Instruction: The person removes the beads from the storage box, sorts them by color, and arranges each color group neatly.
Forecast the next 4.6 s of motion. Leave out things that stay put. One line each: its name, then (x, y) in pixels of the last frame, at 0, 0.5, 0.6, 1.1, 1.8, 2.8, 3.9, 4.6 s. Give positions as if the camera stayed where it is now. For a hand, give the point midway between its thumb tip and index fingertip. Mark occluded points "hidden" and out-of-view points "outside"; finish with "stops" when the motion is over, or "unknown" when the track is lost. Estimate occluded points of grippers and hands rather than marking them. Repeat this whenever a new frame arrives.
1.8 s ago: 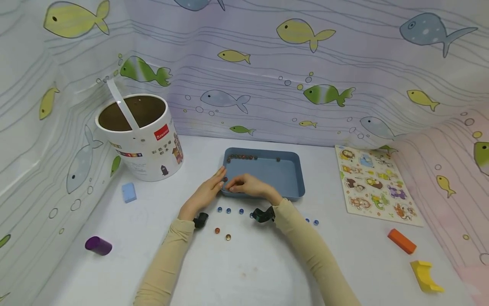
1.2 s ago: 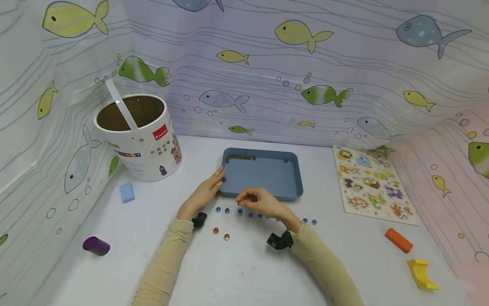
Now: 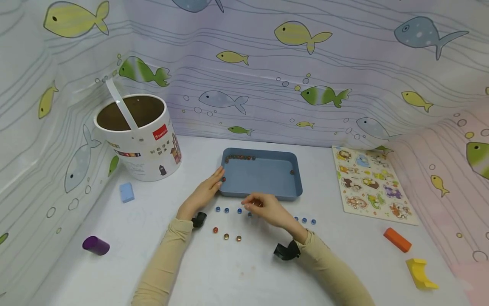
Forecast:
amber glass bead: (223, 179) (223, 179) (223, 179) hidden hidden (249, 228) (250, 239) (250, 239)
right hand: (239, 207) (229, 169) (226, 168) (222, 179) (224, 178) (244, 232) (250, 159) (249, 160)

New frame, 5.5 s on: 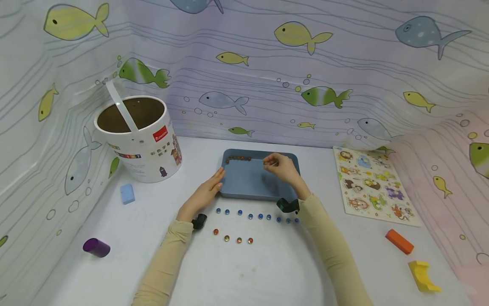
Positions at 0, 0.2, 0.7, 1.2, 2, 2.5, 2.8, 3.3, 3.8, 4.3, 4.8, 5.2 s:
amber glass bead: (265, 164) (264, 171) (261, 218) (260, 239) stops
amber glass bead: (249, 158) (249, 158) (249, 158) (249, 158) (249, 158) (249, 158) (249, 158) (248, 159) (251, 159) (262, 185) (270, 225) (268, 238)
right hand: (259, 165) (258, 171) (257, 220) (255, 241) (259, 169) (246, 154) (243, 156) (244, 162) (247, 160) (258, 187) (267, 229) (264, 241)

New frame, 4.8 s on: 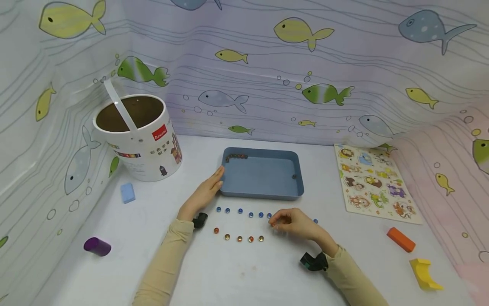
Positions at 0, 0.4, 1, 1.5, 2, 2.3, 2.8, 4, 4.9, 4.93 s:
amber glass bead: (270, 224) (269, 237) (269, 242) stops
amber glass bead: (246, 156) (246, 156) (246, 156) (246, 156) (246, 156) (244, 156) (247, 157) (269, 171) (278, 234) (278, 235)
right hand: (267, 228) (265, 240) (263, 239) (258, 166) (238, 149) (238, 153) (244, 159) (263, 171) (275, 237) (275, 238)

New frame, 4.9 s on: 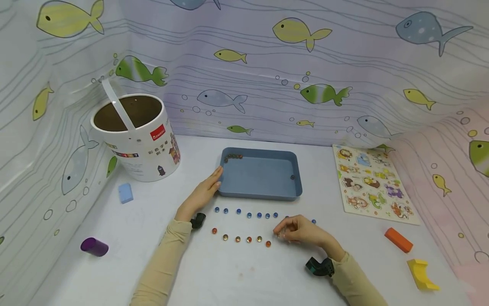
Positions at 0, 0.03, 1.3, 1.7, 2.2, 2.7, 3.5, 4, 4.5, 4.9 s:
amber glass bead: (241, 156) (241, 156) (241, 156) (241, 156) (241, 156) (240, 158) (257, 156) (275, 178) (292, 233) (290, 239)
right hand: (274, 237) (274, 238) (253, 169) (240, 156) (235, 156) (236, 161) (252, 157) (271, 180) (288, 235) (285, 241)

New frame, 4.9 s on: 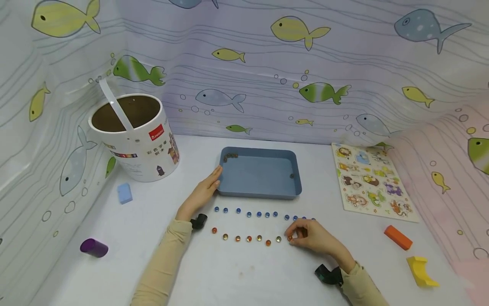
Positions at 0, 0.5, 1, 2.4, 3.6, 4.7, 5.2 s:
amber glass bead: (236, 156) (236, 156) (236, 156) (236, 156) (236, 156) (237, 156) (246, 156)
amber glass bead: (291, 175) (281, 171) (270, 166) (263, 156) (219, 176) stops
right hand: (285, 240) (276, 183) (266, 164) (261, 155) (269, 150) (233, 158) (241, 157)

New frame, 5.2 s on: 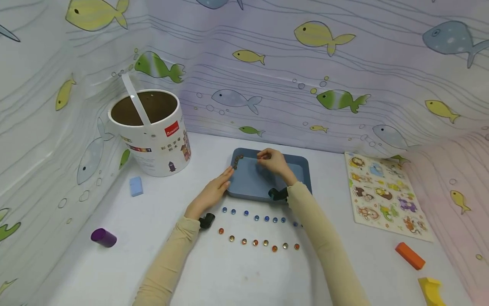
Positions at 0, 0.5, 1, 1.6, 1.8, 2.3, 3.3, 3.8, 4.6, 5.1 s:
amber glass bead: (258, 158) (286, 177) (307, 240) (310, 250) stops
amber glass bead: (235, 167) (235, 167) (235, 167) (235, 167) (235, 167) (235, 167) (235, 167) (237, 179) (272, 175) (312, 210)
right hand: (253, 159) (281, 178) (303, 241) (308, 234) (303, 202) (262, 166) (230, 172) (229, 177) (264, 173) (303, 209)

